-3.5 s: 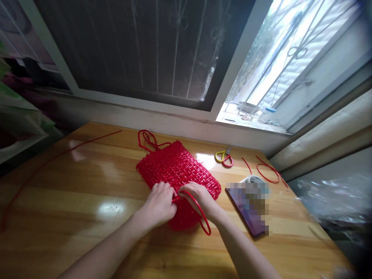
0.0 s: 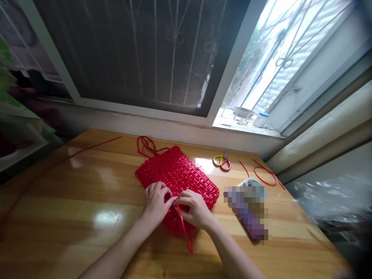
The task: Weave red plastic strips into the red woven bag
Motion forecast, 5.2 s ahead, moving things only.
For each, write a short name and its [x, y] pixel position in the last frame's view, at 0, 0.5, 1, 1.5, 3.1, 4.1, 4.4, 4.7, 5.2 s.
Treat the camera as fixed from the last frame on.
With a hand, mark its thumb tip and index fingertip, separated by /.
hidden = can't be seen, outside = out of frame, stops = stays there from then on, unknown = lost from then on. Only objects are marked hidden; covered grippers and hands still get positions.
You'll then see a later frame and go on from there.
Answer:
red plastic weaving strip: [188, 242] [194, 236] [157, 187] [155, 178] [149, 189] [159, 179] [158, 177] [160, 175] [159, 178]
left hand: [174, 197]/[172, 197] [168, 187]/[165, 189] [135, 167]/[130, 167] [112, 165]/[122, 167] [153, 178]/[136, 170] [146, 157]/[141, 156] [168, 176]/[164, 166] [167, 185]/[167, 186] [157, 184]/[162, 174]
right hand: [178, 208]/[174, 208] [180, 207]/[177, 207] [183, 207]/[179, 193] [189, 212]/[178, 199] [177, 203]/[180, 199] [177, 204]/[174, 202] [180, 204]/[175, 202] [178, 209]/[171, 206] [177, 214]/[167, 208]

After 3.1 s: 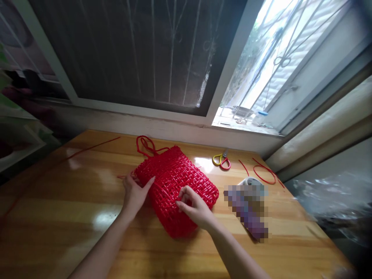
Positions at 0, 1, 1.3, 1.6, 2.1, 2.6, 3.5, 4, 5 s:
red plastic weaving strip: [148, 189] [158, 179] [157, 177] [159, 174] [158, 178] [157, 175] [155, 181] [152, 186] [197, 182]
left hand: [152, 178]/[135, 171] [144, 157]/[139, 156] [167, 176]/[163, 165] [167, 185]/[167, 185] [156, 184]/[161, 174] [147, 175]/[152, 164] [136, 184]/[142, 176] [132, 176]/[136, 175] [177, 187]/[177, 175]
right hand: [177, 202]/[179, 199] [177, 204]/[173, 202] [180, 203]/[175, 202] [178, 209]/[171, 206] [177, 213]/[166, 208] [179, 210]/[168, 208] [190, 201]/[186, 207] [191, 195]/[184, 195] [196, 186]/[194, 185]

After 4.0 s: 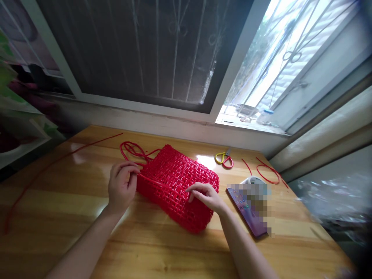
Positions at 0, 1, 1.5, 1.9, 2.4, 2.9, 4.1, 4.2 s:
red plastic weaving strip: [154, 182] [199, 179] [220, 227] [224, 227] [214, 229] [202, 245] [185, 244] [173, 231]
left hand: [135, 172]/[138, 171] [180, 183]/[179, 172] [175, 220]/[191, 210] [173, 206]/[179, 200] [175, 206]/[179, 197] [172, 203]/[177, 200] [173, 194]/[174, 197] [173, 193]/[174, 196]
right hand: [193, 192]/[186, 192] [198, 183]/[196, 183] [187, 194]/[184, 195] [187, 196]/[185, 199] [187, 196]/[183, 199] [184, 199]/[180, 204] [184, 199]/[180, 203] [183, 199]/[180, 199]

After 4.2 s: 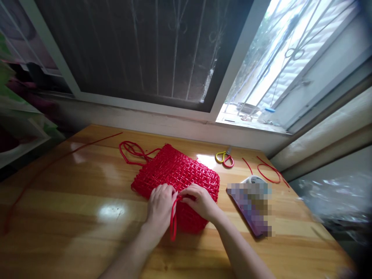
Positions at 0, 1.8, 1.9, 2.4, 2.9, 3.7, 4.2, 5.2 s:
red plastic weaving strip: [173, 231] [131, 171] [133, 171] [137, 170] [131, 174] [134, 173] [134, 173] [139, 179]
left hand: [174, 193]/[174, 196] [95, 155]/[110, 160] [118, 160]/[126, 162] [153, 176]/[152, 181] [146, 178]/[140, 172] [176, 221]/[177, 199] [176, 220]/[175, 201] [117, 181]/[118, 175]
right hand: [184, 199]/[180, 199] [175, 205]/[178, 198] [175, 205]/[178, 199] [176, 209]/[176, 204] [197, 203]/[180, 203] [183, 220]/[185, 206] [182, 218]/[183, 208] [199, 194]/[199, 188]

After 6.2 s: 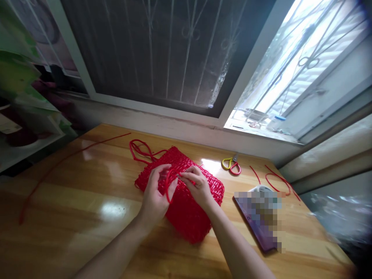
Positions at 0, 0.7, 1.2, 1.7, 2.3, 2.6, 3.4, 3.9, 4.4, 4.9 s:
red plastic weaving strip: [168, 188] [200, 203] [198, 215] [200, 231] [196, 227] [199, 224] [205, 219] [187, 193] [201, 221] [209, 221]
left hand: [172, 180]/[171, 169] [173, 215]/[180, 203] [171, 201]/[174, 196] [169, 202]/[170, 198] [168, 203]/[172, 199] [168, 203]/[172, 196] [170, 203]/[174, 199] [170, 201]/[172, 199] [172, 200]/[172, 199] [173, 200]/[173, 199]
right hand: [182, 178]/[178, 177] [179, 191]/[178, 192] [184, 196]/[181, 200] [180, 198]/[178, 205] [182, 197]/[179, 203] [183, 197]/[182, 203] [180, 191]/[178, 190] [184, 187]/[181, 190] [179, 195]/[175, 199] [182, 203]/[177, 203]

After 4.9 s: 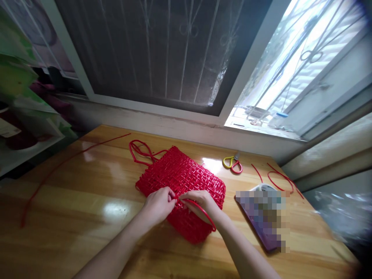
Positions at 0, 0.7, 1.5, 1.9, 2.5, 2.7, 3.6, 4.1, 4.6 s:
red plastic weaving strip: [210, 222] [209, 223] [199, 218] [196, 208] [211, 221] [201, 226] [203, 232] [201, 231] [203, 223]
right hand: [183, 204]/[178, 203] [188, 206]/[182, 207] [183, 201]/[177, 200] [181, 196]/[176, 194] [185, 203]/[182, 203] [185, 205]/[180, 205] [188, 210]/[185, 212] [189, 212]/[184, 214] [185, 206]/[177, 208]

